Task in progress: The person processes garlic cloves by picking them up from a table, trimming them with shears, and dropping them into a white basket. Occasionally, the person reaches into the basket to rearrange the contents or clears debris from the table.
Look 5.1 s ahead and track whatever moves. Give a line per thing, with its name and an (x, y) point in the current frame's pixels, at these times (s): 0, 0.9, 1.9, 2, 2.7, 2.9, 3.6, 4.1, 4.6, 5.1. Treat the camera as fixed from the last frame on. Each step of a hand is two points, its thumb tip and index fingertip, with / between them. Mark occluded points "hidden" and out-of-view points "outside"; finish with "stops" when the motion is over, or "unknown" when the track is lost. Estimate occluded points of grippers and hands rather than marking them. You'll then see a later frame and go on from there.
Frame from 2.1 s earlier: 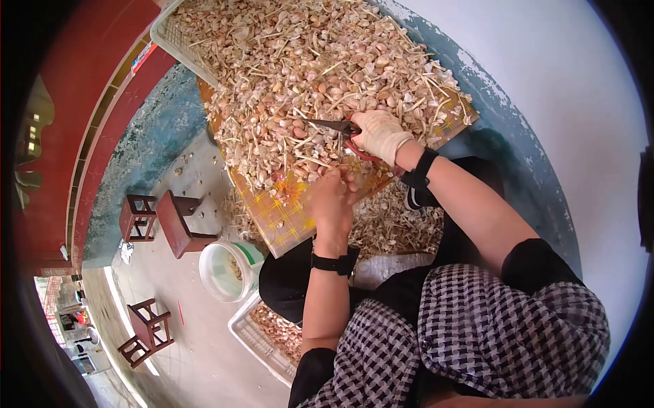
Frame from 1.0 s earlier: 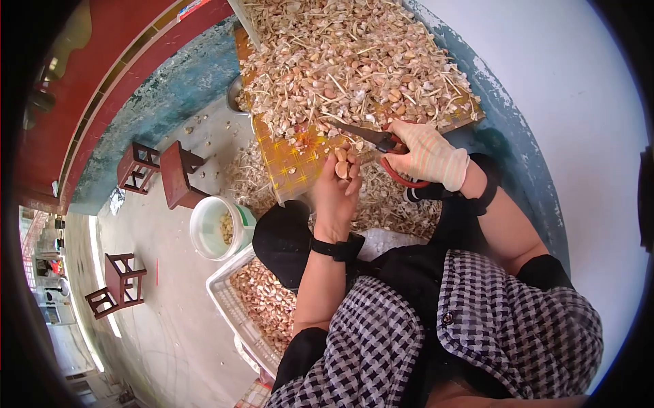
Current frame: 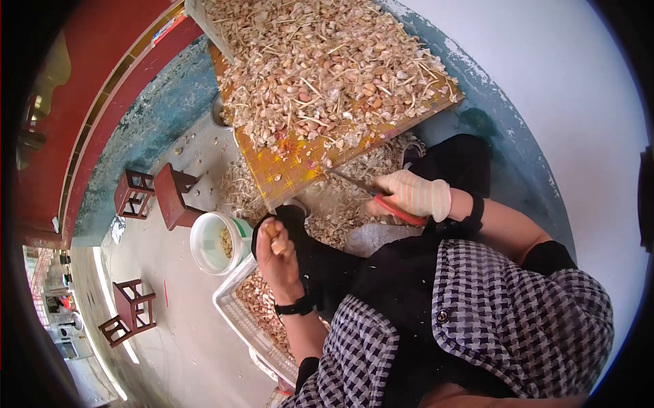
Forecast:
red-handled shears: (376, 192) (399, 78) (414, 144) (405, 155) (445, 104) (419, 91) (419, 81) (417, 115) (427, 97) (447, 104)
handful of garlic cloves: hidden hidden hidden hidden hidden hidden (406, 87) (407, 123) (397, 121) (401, 133)
left hand: (260, 230)/(270, 220) (240, 299)/(242, 298) (391, 148)/(396, 148) (394, 149)/(395, 149) (407, 103)/(400, 101) (403, 108)/(395, 103) (402, 85)/(404, 91) (403, 117)/(405, 124) (378, 109)/(389, 113) (396, 127)/(400, 127)
right hand: (367, 213)/(380, 206) (397, 86)/(394, 76) (407, 156)/(407, 140) (411, 168)/(406, 141) (437, 109)/(439, 107) (422, 96)/(420, 89) (415, 91)/(413, 81) (413, 127)/(414, 117) (416, 105)/(409, 93) (429, 113)/(427, 109)

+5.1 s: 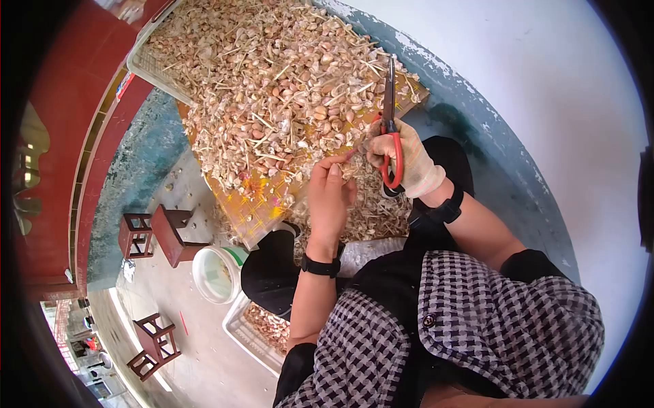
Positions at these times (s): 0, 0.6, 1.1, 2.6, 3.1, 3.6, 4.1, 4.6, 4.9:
red-handled shears: (388, 126) (385, 173) (359, 97) (344, 144) (381, 191) (368, 131) (342, 113) (347, 141) (363, 177)
handful of garlic cloves: (344, 168) (324, 218) hidden (337, 175) (329, 188) (325, 167) (318, 161) (342, 167) (314, 178)
left hand: (336, 164)/(344, 160) (322, 205)/(330, 204) (357, 111)/(345, 109) (328, 174)/(332, 169) (324, 191)/(326, 184) (311, 170)/(317, 165) (311, 159)/(315, 151) (342, 167)/(346, 160) (311, 181)/(316, 175)
right hand: (367, 145)/(367, 137) (380, 188)/(382, 178) (361, 102)/(362, 91) (340, 167)/(347, 172) (380, 204)/(396, 184) (364, 138)/(367, 131) (340, 124)/(343, 117) (351, 157)/(352, 166) (363, 201)/(377, 171)

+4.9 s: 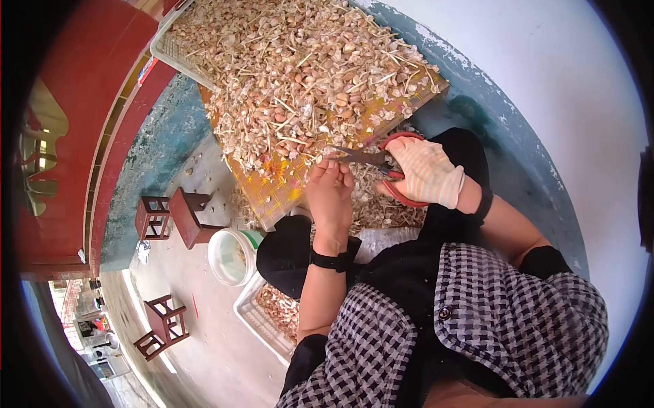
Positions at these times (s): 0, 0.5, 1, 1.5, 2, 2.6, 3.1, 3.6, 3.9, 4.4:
red-handled shears: (381, 160) (393, 175) (384, 95) (350, 90) (351, 112) (392, 208) (352, 110) (372, 79) (366, 88) (369, 136)
handful of garlic cloves: (333, 159) (344, 166) (334, 134) (333, 129) (343, 129) (278, 265) hidden hidden hidden hidden
left hand: (330, 161)/(336, 156) (342, 168)/(347, 170) (329, 126)/(335, 127) (327, 121)/(334, 121) (339, 128)/(346, 129) (264, 254)/(271, 250) (254, 291)/(253, 290) (356, 121)/(354, 116) (335, 122)/(331, 121) (320, 134)/(319, 130)
right hand: (381, 183)/(395, 155) (394, 192)/(409, 174) (374, 105)/(380, 104) (347, 97)/(352, 89) (345, 124)/(356, 114) (382, 227)/(389, 211) (358, 111)/(354, 102) (367, 89)/(375, 82) (360, 98)/(367, 91) (365, 151)/(380, 136)

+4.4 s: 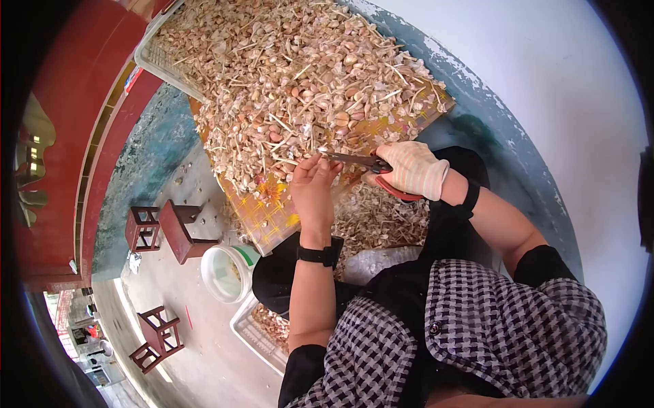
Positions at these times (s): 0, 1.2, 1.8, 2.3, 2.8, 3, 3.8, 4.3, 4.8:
red-handled shears: (376, 163) (365, 135) (384, 184) (351, 239) (341, 245) (342, 232) (349, 128) (362, 141) (382, 182)
garlic clove: (324, 157) (342, 161) (361, 199) (318, 254) hidden hidden hidden hidden hidden
garlic clove: hidden hidden hidden hidden hidden hidden hidden (313, 162) (352, 201)
left hand: (323, 162)/(321, 156) (340, 161)/(341, 158) (359, 209)/(354, 197) (323, 252)/(332, 255) (279, 258)/(286, 267) (178, 177)/(183, 184) (329, 139)/(324, 143) (316, 161)/(317, 162) (351, 206)/(351, 192)
right hand: (372, 181)/(386, 163) (359, 148)/(359, 145) (376, 206)/(368, 194) (343, 256)/(342, 242) (341, 264)/(335, 253) (340, 250)/(336, 238) (355, 130)/(351, 120) (353, 156)/(353, 152) (363, 203)/(361, 195)

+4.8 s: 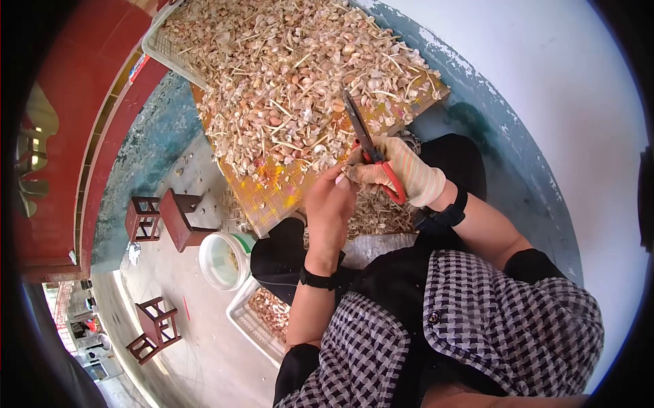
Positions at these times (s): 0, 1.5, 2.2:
red-handled shears: (373, 155) (330, 107) (335, 141)
garlic clove: (344, 173) hidden (320, 174)
left hand: (344, 180)/(344, 166) (307, 171)/(318, 172) (311, 167)/(319, 167)
right hand: (354, 174)/(353, 168) (337, 111)/(334, 98) (327, 164)/(332, 170)

